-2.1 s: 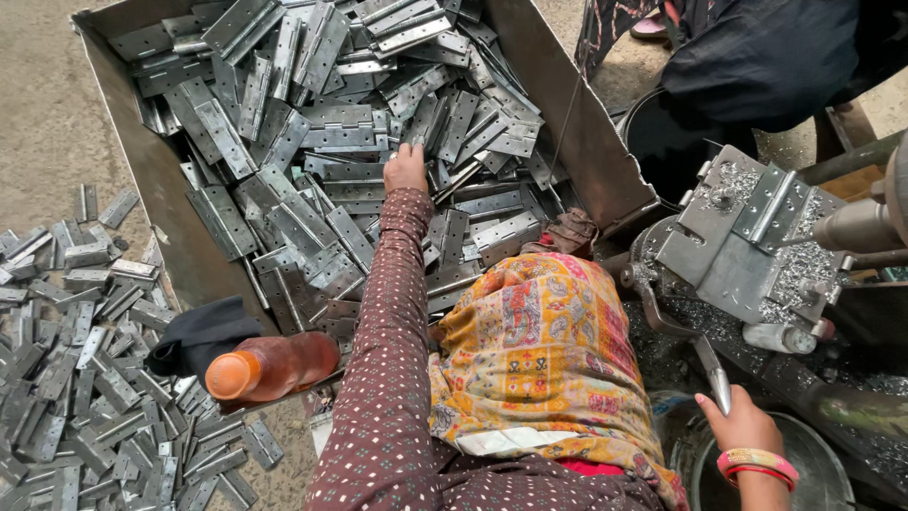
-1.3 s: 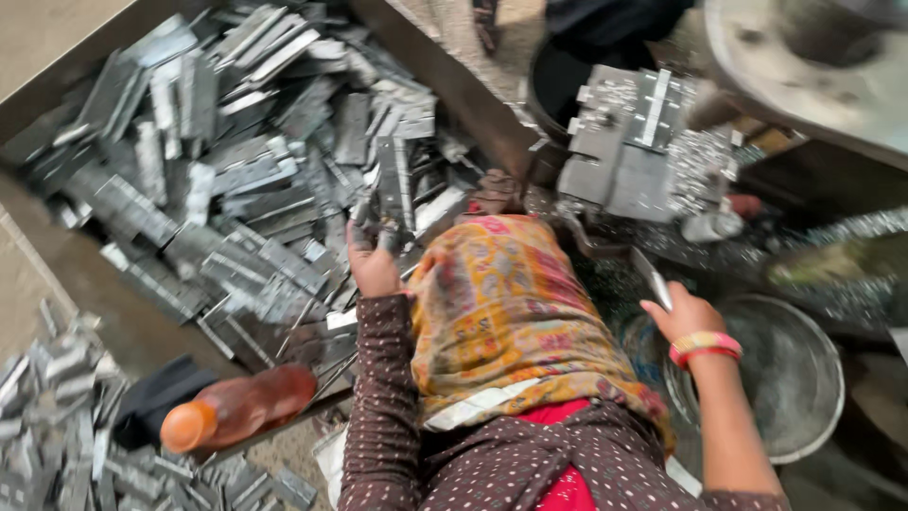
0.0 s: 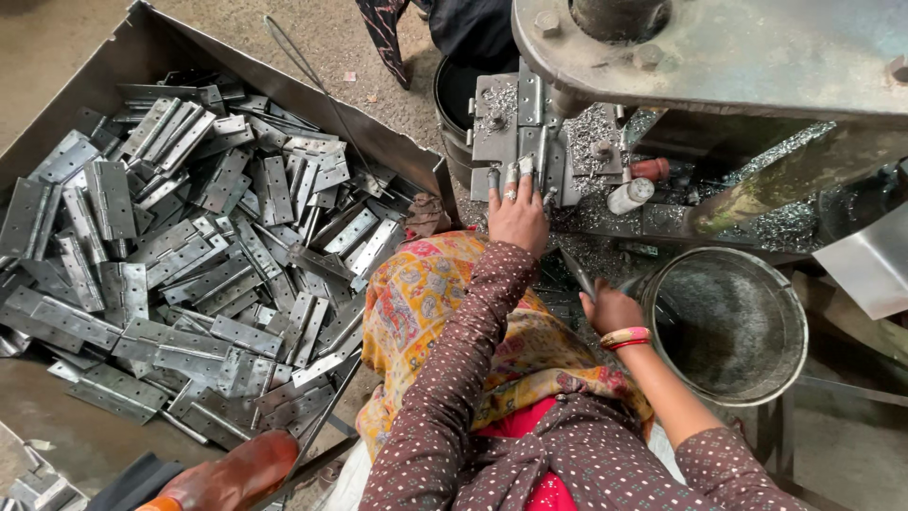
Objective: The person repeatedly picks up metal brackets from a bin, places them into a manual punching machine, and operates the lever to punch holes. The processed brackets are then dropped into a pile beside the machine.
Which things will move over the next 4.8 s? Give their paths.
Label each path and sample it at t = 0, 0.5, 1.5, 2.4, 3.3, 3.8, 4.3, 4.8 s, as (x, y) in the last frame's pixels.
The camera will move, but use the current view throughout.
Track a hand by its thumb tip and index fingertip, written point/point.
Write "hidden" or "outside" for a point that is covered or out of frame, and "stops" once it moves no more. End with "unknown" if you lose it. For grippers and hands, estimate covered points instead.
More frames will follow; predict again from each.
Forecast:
steel hinge bracket: (541, 159) (536, 146) (534, 130) (547, 189) (523, 169) (534, 170) (535, 149) (533, 152)
left hand: (534, 208)/(530, 192) (537, 188)/(533, 174) (533, 187)/(532, 185) (554, 233)/(548, 211) (508, 202)/(494, 171) (531, 212)/(526, 200) (530, 193)/(524, 184) (529, 204)/(525, 194)
right hand: (580, 296)/(597, 292) (580, 293)/(601, 287) (578, 300)/(598, 294) (606, 254)/(630, 236) (612, 257)/(640, 239) (573, 291)/(601, 269) (577, 294)/(601, 281) (572, 301)/(597, 293)

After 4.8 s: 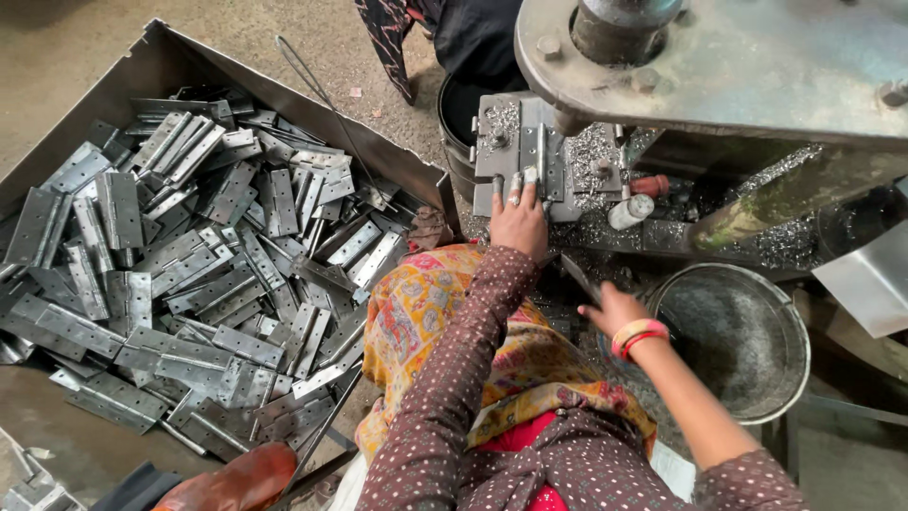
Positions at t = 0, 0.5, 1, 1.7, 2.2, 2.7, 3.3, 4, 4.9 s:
steel hinge bracket: (541, 158) (542, 129) (539, 121) (541, 117) (541, 117) (541, 117) (541, 117) hidden hidden
steel hinge bracket: hidden hidden hidden (280, 252) (376, 192) (545, 191) (545, 161) (540, 157) (543, 131)
left hand: (537, 209)/(533, 198) (542, 195)/(538, 191) (538, 174)/(538, 172) (335, 272)/(306, 268) (387, 222)/(365, 198) (549, 238)/(528, 205) (541, 214)/(534, 201) (536, 202)/(532, 193) (540, 186)/(541, 181)

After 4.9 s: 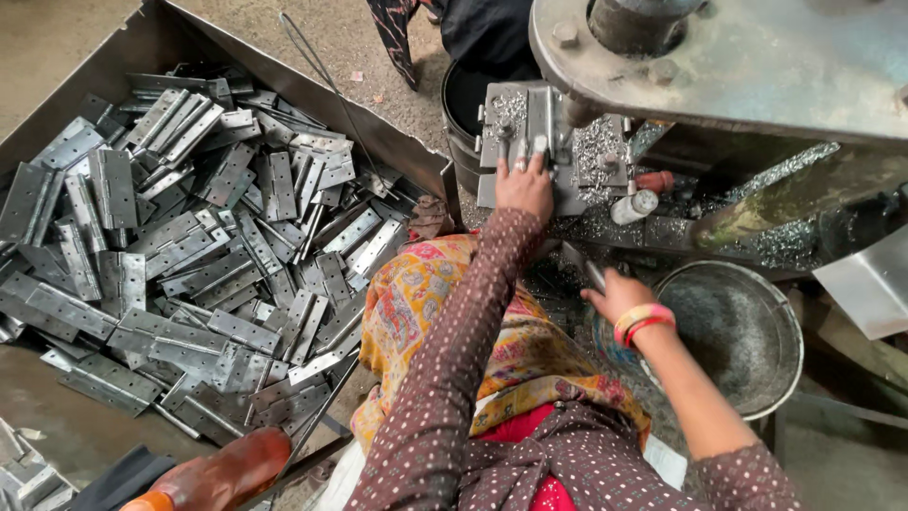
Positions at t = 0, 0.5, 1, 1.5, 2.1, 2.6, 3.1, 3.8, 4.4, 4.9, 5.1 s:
metal machine lever handle: (585, 265) (575, 275) (599, 268) (599, 268) (599, 268) (587, 267) (582, 281) (582, 275) (583, 289) (574, 275) (574, 272)
steel hinge bracket: (549, 125) (539, 121) (578, 215) (537, 171) (549, 166) (549, 155) (546, 150) (551, 126) (548, 122) stops
left hand: (544, 180)/(545, 175) (536, 168)/(534, 164) (572, 240)/(572, 225) (542, 194)/(541, 165) (545, 203)/(540, 189) (541, 197)/(537, 187) (542, 196)/(538, 181) (547, 189)/(544, 184) (543, 173)/(541, 176) (354, 213)/(346, 195) (300, 216)/(278, 203)
right hand: (586, 295)/(610, 290) (579, 298)/(603, 296) (619, 259)/(643, 243) (615, 262)/(639, 246) (588, 284)/(617, 261) (583, 301)/(610, 288) (586, 297)/(600, 291) (581, 300)/(599, 292) (587, 305)/(606, 300) (594, 294)/(620, 290) (597, 295)/(625, 290)

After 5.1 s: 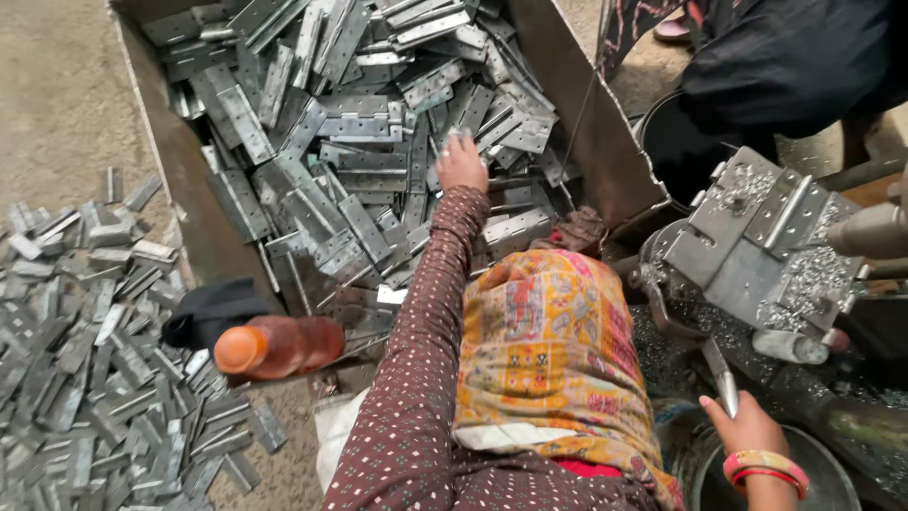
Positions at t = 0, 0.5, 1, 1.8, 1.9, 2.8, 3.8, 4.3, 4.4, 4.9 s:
metal machine lever handle: (719, 373) (712, 377) (726, 374) (722, 372) (713, 364) (699, 372) (707, 372) (752, 384) stops
steel hinge bracket: hidden (459, 116) (636, 221) (731, 256) (739, 249) (746, 226) (766, 199) (752, 233) (730, 275) (717, 257)
left hand: (475, 155)/(464, 132) (452, 155)/(451, 129) (612, 245)/(620, 215) (741, 302)/(740, 279) (732, 300)/(731, 280) (722, 287)/(721, 272) (746, 253)/(740, 249) (732, 305)/(740, 295) (721, 337)/(721, 323) (765, 309)/(764, 305)
right hand: (704, 399)/(731, 410) (701, 403)/(725, 412) (700, 386)/(725, 394) (698, 391)/(723, 399) (689, 389)/(706, 402) (674, 390)/(694, 398) (682, 392)/(700, 399) (743, 384)/(777, 384) (755, 386)/(794, 386) (759, 393)/(800, 395)

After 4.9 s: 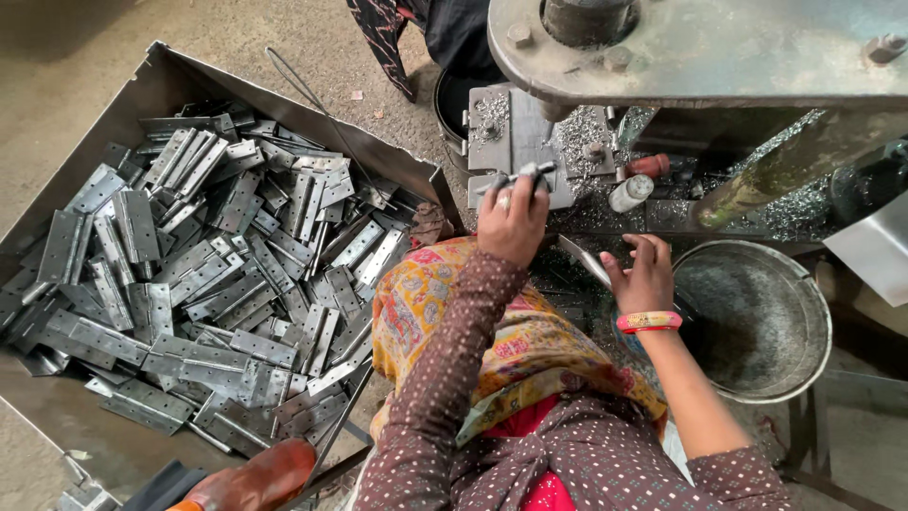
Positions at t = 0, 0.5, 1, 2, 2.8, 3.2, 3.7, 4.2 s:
steel hinge bracket: (516, 177) (497, 171) (537, 160) (530, 143) (524, 118) (522, 103) stops
steel hinge bracket: hidden hidden hidden hidden hidden hidden (300, 202) (341, 222)
left hand: (542, 197)/(539, 195) (522, 215)/(507, 189) (536, 209)/(528, 191) (530, 199)/(527, 192) (526, 172)/(527, 172) (521, 169)/(533, 164) (336, 225)/(302, 199) (341, 245)/(337, 224)
right hand: (603, 255)/(629, 235) (600, 257)/(622, 240) (582, 285)/(608, 278) (584, 289)/(607, 277) (583, 288)/(605, 280) (590, 293)/(613, 287) (602, 287)/(627, 283) (588, 279)/(612, 270)

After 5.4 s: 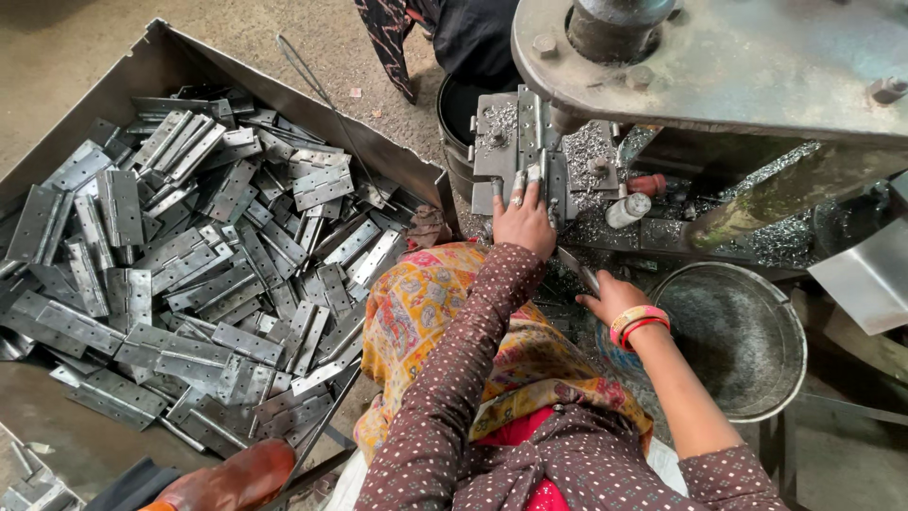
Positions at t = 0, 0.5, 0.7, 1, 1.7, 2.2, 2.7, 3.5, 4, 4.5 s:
steel hinge bracket: (542, 183) (536, 173) (538, 158) (534, 158) (537, 132) (534, 124) (548, 190) (515, 173) (539, 170) (536, 155)
left hand: (544, 215)/(537, 202) (536, 219)/(531, 206) (539, 213)/(534, 205) (533, 202)/(528, 195) (542, 199)/(536, 197) (532, 173)/(529, 175) (554, 239)/(547, 227) (520, 206)/(505, 181) (539, 212)/(534, 198) (530, 199)/(528, 189)
right hand: (580, 296)/(604, 287) (576, 304)/(598, 302) (584, 291)/(608, 287) (578, 307)/(595, 304) (575, 308)/(594, 305) (578, 306)/(596, 300) (581, 287)/(605, 276) (580, 289)/(602, 279) (580, 298)/(597, 295) (584, 295)/(604, 288)

